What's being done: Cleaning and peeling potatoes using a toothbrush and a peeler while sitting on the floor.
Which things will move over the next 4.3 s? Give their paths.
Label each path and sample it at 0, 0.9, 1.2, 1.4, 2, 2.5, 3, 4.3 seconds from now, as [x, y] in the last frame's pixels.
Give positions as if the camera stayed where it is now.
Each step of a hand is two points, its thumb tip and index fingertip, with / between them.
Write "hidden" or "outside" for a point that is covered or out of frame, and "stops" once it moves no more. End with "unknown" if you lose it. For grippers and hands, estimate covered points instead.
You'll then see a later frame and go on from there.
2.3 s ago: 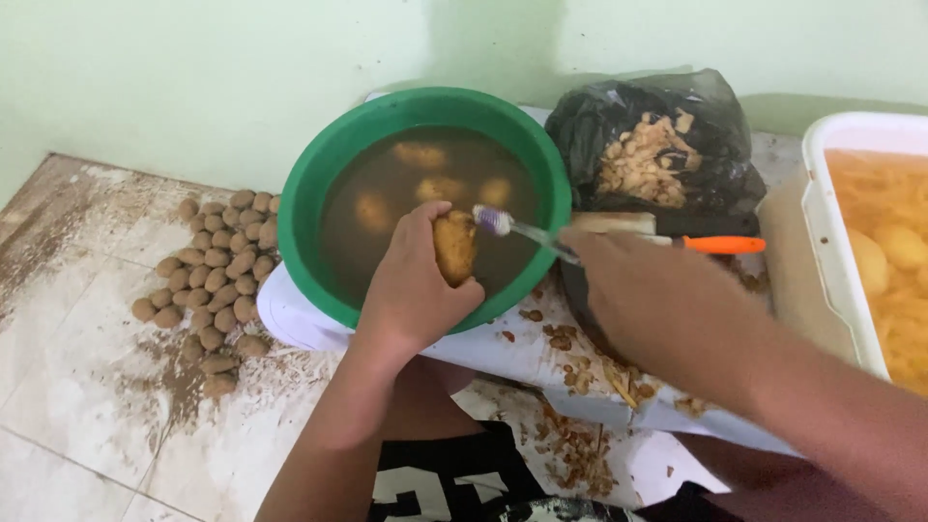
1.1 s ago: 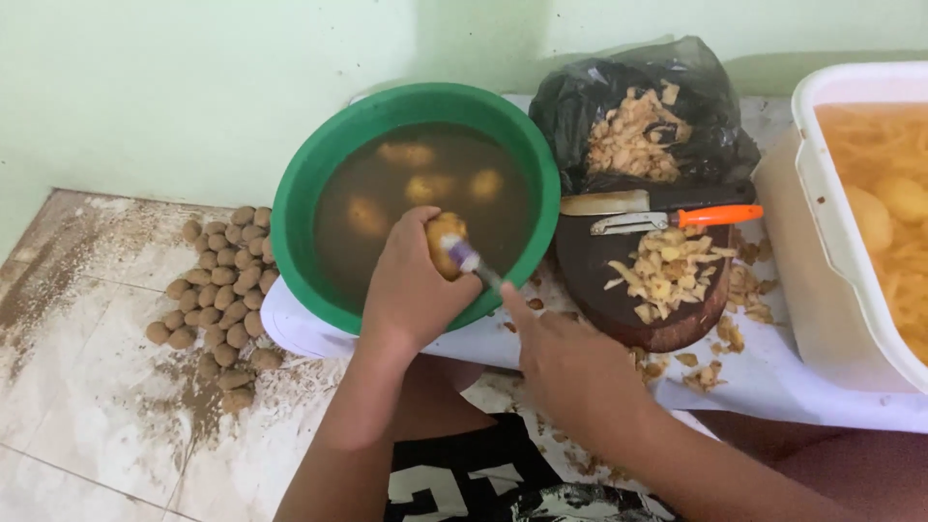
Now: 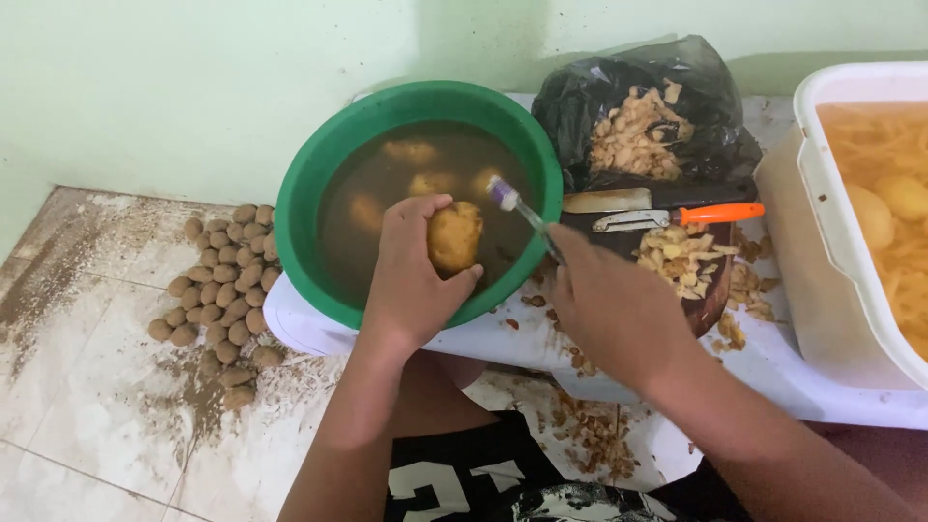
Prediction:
toothbrush with purple and white bristles: [542, 228] [522, 233] [529, 244] [531, 243] [525, 244] [518, 243] [528, 244] [569, 209]
left hand: [472, 274]/[447, 200] [454, 262]/[458, 214] [494, 281]/[458, 224] [486, 279]/[457, 221] [474, 269]/[441, 217] [469, 275]/[445, 204] [484, 275]/[433, 210] [464, 277]/[457, 231]
right hand: [566, 276]/[561, 230] [558, 256]/[538, 231] [553, 267]/[547, 265] [564, 275]/[557, 257] [557, 280]/[560, 284] [553, 282]/[536, 237] [557, 281]/[559, 288] [600, 241]/[593, 218]

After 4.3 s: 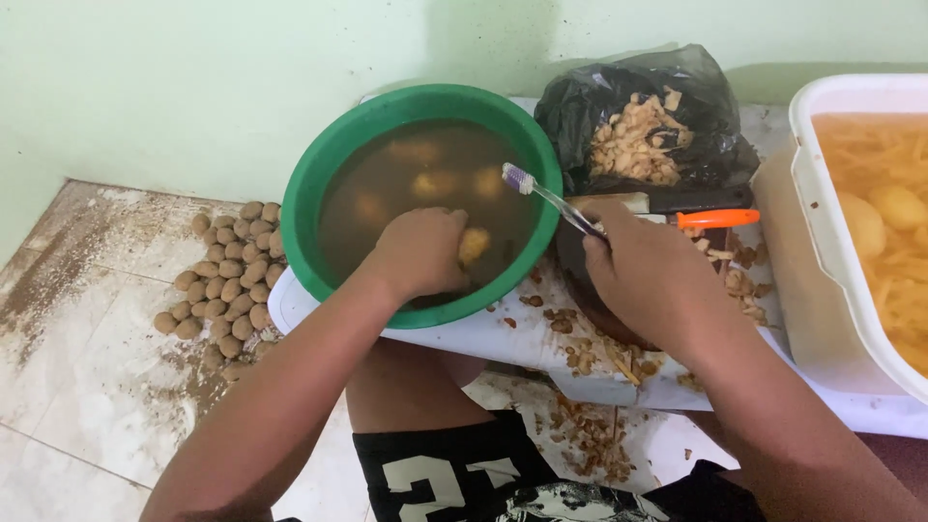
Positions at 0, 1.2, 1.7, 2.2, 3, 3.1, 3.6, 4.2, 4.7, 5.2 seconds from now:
wet yellow potato: [467, 245] [449, 228] [448, 236] [455, 230] [437, 225] [437, 222] [441, 225] [431, 215] [423, 215] [412, 212]
toothbrush with purple and white bristles: [566, 209] [519, 227] [521, 237] [514, 231] [504, 212] [490, 240] [500, 216] [490, 224] [481, 274] [534, 247]
left hand: [463, 275]/[457, 230] [469, 257]/[442, 198] [466, 262]/[443, 211] [474, 253]/[446, 204] [387, 197]/[429, 184] [387, 195]/[426, 181] [380, 192]/[430, 182] [390, 189]/[417, 187] [354, 207]/[396, 194] [399, 222]/[379, 188]
right hand: [595, 240]/[589, 219] [547, 261]/[527, 213] [547, 271]/[530, 227] [539, 273]/[518, 211] [530, 255]/[506, 203] [512, 276]/[500, 250] [522, 252]/[507, 201] [514, 258]/[493, 206] [508, 298]/[479, 255] [566, 286]/[554, 234]

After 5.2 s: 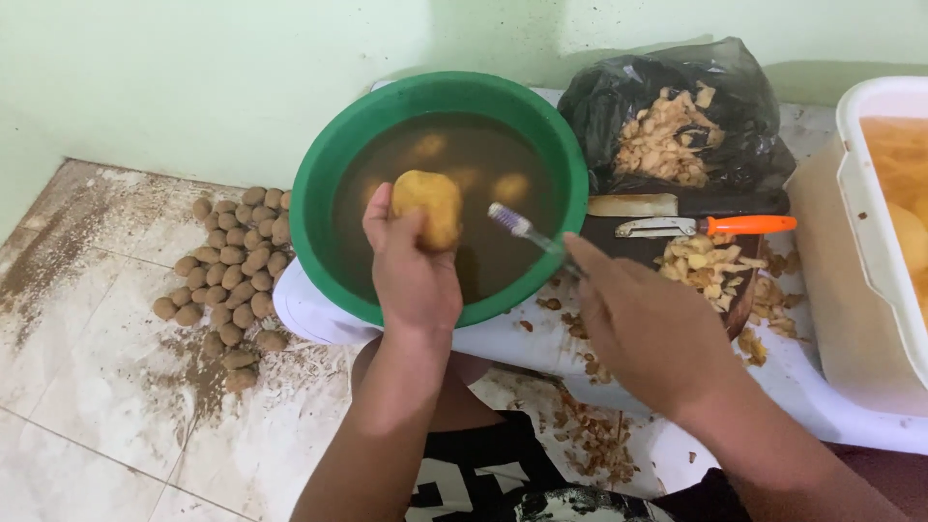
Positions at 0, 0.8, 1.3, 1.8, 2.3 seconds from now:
wet yellow potato: [426, 209] [475, 217] [439, 225] [451, 214] [414, 195]
toothbrush with purple and white bristles: [555, 249] [580, 209] [541, 188] [523, 211] [535, 234]
left hand: [413, 220]/[391, 182] [480, 242]/[482, 198] [458, 258]/[438, 187] [474, 230]/[444, 180] [449, 215]/[404, 159]
right hand: [588, 292]/[576, 237] [606, 231]/[604, 225] [564, 187]/[568, 191] [549, 246]/[529, 198] [554, 247]/[543, 245]

